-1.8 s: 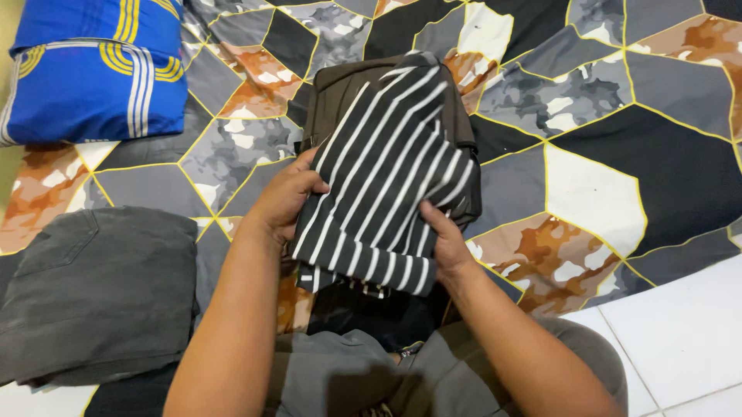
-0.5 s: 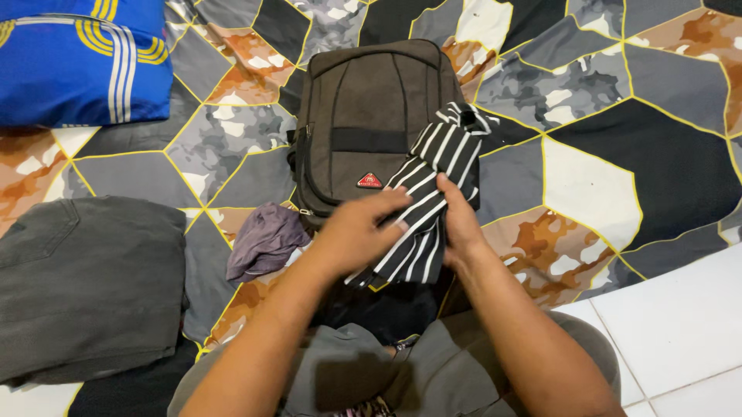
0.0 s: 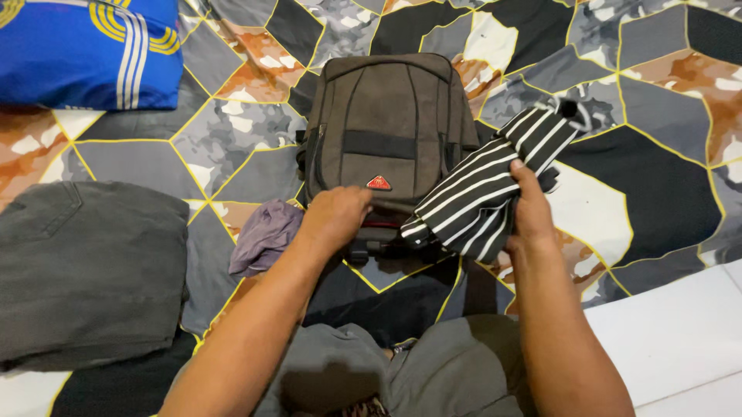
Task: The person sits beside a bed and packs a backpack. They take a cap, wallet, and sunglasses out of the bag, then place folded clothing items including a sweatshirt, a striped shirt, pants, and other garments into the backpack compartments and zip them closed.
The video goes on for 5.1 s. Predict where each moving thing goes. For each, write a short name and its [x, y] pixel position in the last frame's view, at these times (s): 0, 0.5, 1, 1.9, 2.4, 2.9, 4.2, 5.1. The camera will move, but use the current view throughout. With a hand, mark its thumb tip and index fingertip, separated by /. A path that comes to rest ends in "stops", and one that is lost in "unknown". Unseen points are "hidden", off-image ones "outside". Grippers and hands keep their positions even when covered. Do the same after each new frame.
black and white striped garment: [487, 185] [496, 129] [395, 168] [435, 160] [430, 160] [432, 159] [402, 157] [399, 156]
brown backpack with red trim: [386, 151] [392, 153] [402, 155] [403, 157] [404, 155] [402, 153] [398, 154] [396, 152]
left hand: [370, 207]/[365, 199] [375, 103]/[363, 104] [382, 100]/[374, 98] [389, 109]/[381, 106] [386, 105]/[380, 101] [382, 102]/[375, 100] [372, 97]/[368, 96] [384, 115]/[382, 111]
right hand: [515, 162]/[492, 160] [459, 181]/[477, 164] [411, 164]/[403, 138] [377, 167]/[379, 144] [364, 181]/[363, 159] [343, 146]/[346, 132] [415, 142]/[415, 116] [400, 142]/[400, 120]

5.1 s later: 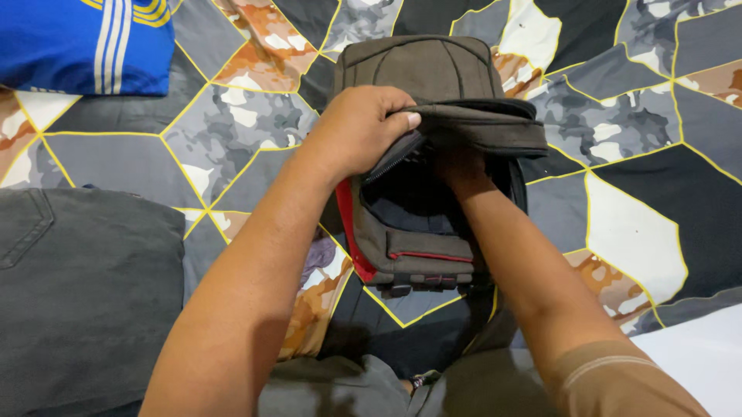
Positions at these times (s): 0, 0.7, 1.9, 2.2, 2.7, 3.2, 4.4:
brown backpack with red trim: [427, 162] [428, 157] [430, 186] [426, 184] stops
left hand: [415, 118]/[411, 112] [421, 124]/[418, 119] [410, 132]/[410, 126] [393, 140]/[395, 134] [402, 170]/[403, 161] [397, 195]/[397, 185] [170, 247]/[131, 226]
right hand: [419, 139]/[419, 113] [385, 103]/[383, 82] [397, 168]/[405, 134] [391, 145]/[400, 114] [407, 146]/[418, 121] [423, 233]/[427, 199] [366, 246]/[372, 212]

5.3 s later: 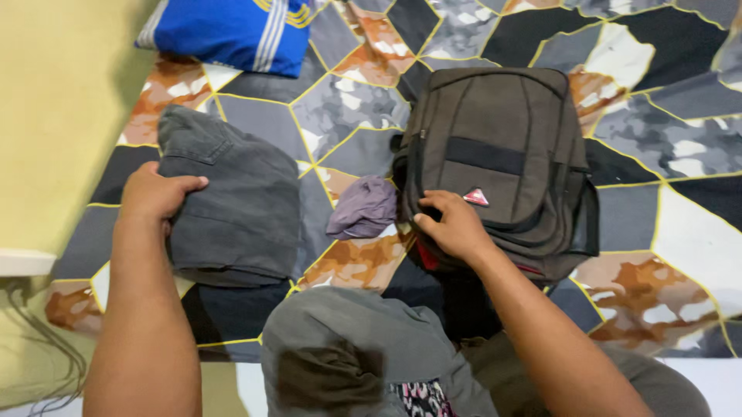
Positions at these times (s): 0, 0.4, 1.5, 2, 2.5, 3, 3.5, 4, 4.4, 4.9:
dark gray folded pants: [230, 197] [281, 134] [467, 186] [460, 187] [503, 203] [501, 215] [521, 218] [524, 228] [584, 178] [650, 147]
left hand: [208, 183]/[189, 173] [275, 142]/[244, 109] [453, 185]/[437, 179] [441, 194]/[400, 164] [481, 223]/[458, 154] [444, 213]/[420, 170] [491, 204]/[469, 163] [510, 240]/[509, 192] [446, 249]/[453, 217] [479, 182]/[468, 173]
right hand: [420, 219]/[424, 203] [430, 199]/[424, 193] [482, 179]/[459, 184] [476, 183]/[457, 195] [500, 205]/[482, 201] [515, 208]/[479, 205] [528, 194]/[510, 187] [528, 208]/[512, 202] [583, 177]/[583, 158] [673, 149]/[668, 114]

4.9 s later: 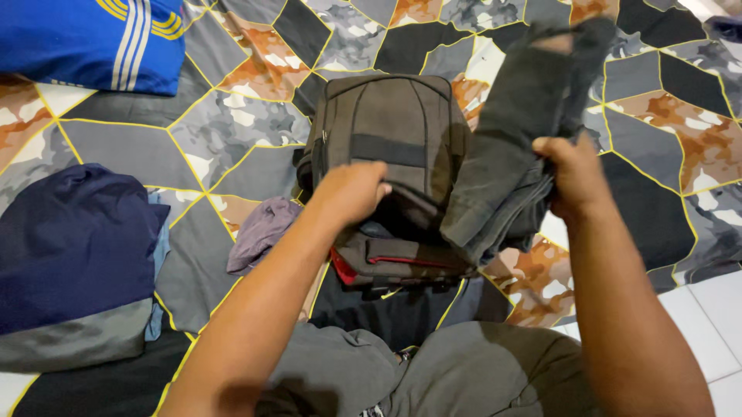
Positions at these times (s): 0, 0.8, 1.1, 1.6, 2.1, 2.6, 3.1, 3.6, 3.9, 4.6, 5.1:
brown backpack with red trim: [394, 176] [398, 181] [402, 182] [405, 174] [404, 177] [410, 169] [403, 173] stops
dark gray folded pants: [522, 145] [400, 169] [405, 186] [416, 187] [409, 179] [405, 183] [399, 197] [393, 190] [396, 197] [422, 192] [395, 181]
left hand: [388, 190]/[377, 181] [364, 95]/[349, 92] [367, 94]/[351, 91] [375, 82]/[360, 75] [372, 77]/[356, 69] [397, 88]/[384, 74] [370, 78]/[354, 67] [383, 78]/[369, 66] [377, 74]/[360, 64] [368, 79]/[353, 69] [382, 95]/[374, 84]
right hand: [539, 145]/[532, 115] [437, 221]/[437, 159] [417, 220]/[403, 171] [395, 180]/[389, 162] [416, 207]/[428, 167] [404, 192]/[422, 143] [401, 216]/[426, 165] [384, 183]/[396, 148] [390, 206]/[399, 194] [351, 193]/[350, 153] [384, 198]/[403, 155]

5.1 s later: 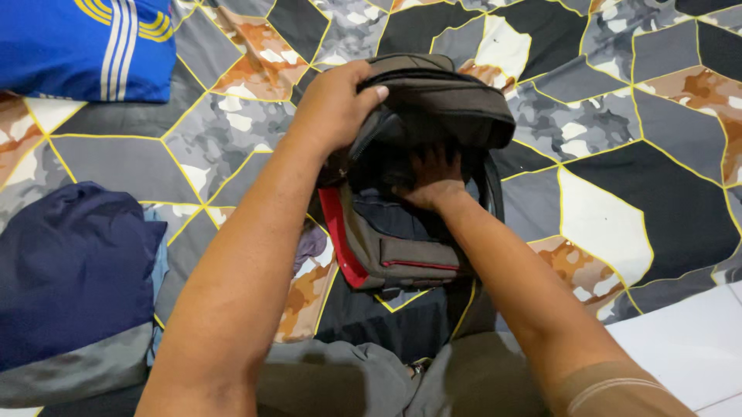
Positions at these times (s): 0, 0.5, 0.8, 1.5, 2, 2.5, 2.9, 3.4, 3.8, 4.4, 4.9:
brown backpack with red trim: [412, 174] [410, 174] [411, 175] [408, 171] [409, 172] [407, 172] [402, 168] stops
dark gray folded pants: [403, 176] [408, 182] [405, 180] [424, 174] [406, 175] [402, 175] hidden hidden hidden hidden hidden
left hand: [384, 89]/[375, 78] [374, 80]/[356, 74] [375, 89]/[362, 80] [377, 104]/[365, 98] [376, 103]/[365, 97] [376, 110]/[365, 104] [373, 196]/[378, 163] [359, 233]/[367, 197] [346, 240]/[351, 204] [142, 250]/[63, 235] [74, 270]/outside
right hand: [392, 195]/[411, 148] [387, 207]/[409, 156] [387, 209]/[409, 157] [358, 175]/[361, 135] [392, 200]/[415, 148] [406, 199]/[424, 147] [481, 198]/[499, 158] [453, 232]/[446, 191] [424, 241]/[422, 202] [393, 238]/[398, 208] [390, 238]/[395, 208]

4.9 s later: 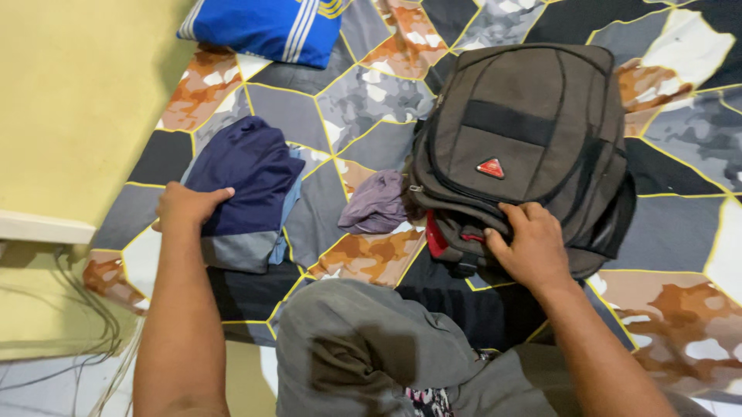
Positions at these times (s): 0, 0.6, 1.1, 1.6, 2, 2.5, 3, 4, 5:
navy and gray garment: [241, 191] [253, 176] [506, 174] [507, 219] [516, 215] [553, 207] [605, 198] [499, 185] [509, 193]
left hand: [234, 190]/[180, 192] [244, 170]/[218, 145] [442, 203]/[462, 172] [473, 208]/[485, 173] [486, 207]/[487, 178] [444, 242]/[464, 195] [476, 138]/[461, 134] [498, 97]/[481, 96] [496, 106]/[483, 100]
right hand: [489, 231]/[502, 204] [480, 232]/[496, 205] [501, 214]/[545, 180] [546, 196]/[553, 174] [527, 210]/[510, 197] [561, 204]/[558, 182] [617, 208]/[618, 183] [527, 176]/[522, 144] [535, 207]/[552, 164]

